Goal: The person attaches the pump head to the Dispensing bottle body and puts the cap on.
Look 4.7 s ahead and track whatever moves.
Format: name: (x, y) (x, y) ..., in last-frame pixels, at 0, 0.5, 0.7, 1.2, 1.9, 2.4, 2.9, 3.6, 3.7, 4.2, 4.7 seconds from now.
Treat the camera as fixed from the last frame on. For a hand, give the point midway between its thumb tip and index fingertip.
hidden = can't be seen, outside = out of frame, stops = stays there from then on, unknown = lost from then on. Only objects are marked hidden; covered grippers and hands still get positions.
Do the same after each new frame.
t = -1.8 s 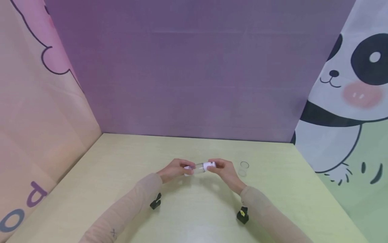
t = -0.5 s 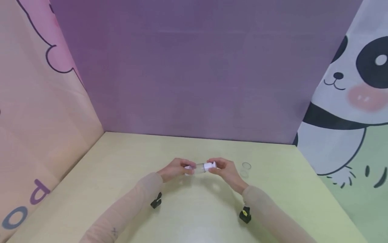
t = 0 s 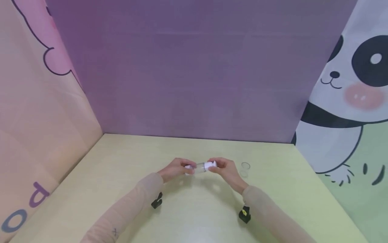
white pump head: (210, 165) (211, 164) (210, 165) (210, 166) (209, 166) (211, 165) (210, 164) (209, 161) (208, 160) (203, 158) (202, 157)
right hand: (209, 164) (209, 163) (208, 163) (207, 166) (207, 164) (209, 163) (209, 162) (210, 159) (215, 156) (244, 154) (247, 162)

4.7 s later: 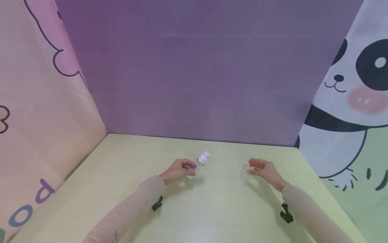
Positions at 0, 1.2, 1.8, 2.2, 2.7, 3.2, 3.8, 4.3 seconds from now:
clear dispensing bottle body: (195, 168) (196, 170) (200, 168) (206, 168) (211, 169) (211, 169) stops
white pump head: (204, 157) (205, 160) (207, 155) (212, 155) (214, 154) (214, 155) (215, 154) (217, 153)
clear plastic cap: (246, 171) (247, 169) (246, 153) (233, 145) (224, 143) (219, 143) (217, 149) (217, 151)
left hand: (197, 169) (198, 171) (202, 168) (208, 168) (212, 169) (213, 169) (214, 168) (216, 166)
right hand: (249, 164) (247, 165) (242, 151) (232, 142) (225, 139) (220, 140) (216, 147) (216, 150)

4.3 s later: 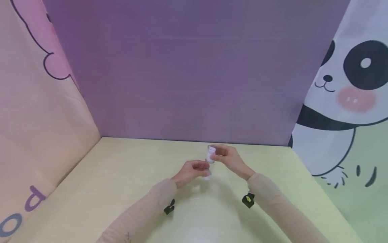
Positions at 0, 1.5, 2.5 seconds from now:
clear dispensing bottle body: (208, 169) (214, 159) (215, 162)
white pump head: (211, 154) (216, 147) (215, 150)
left hand: (211, 168) (216, 160) (215, 162)

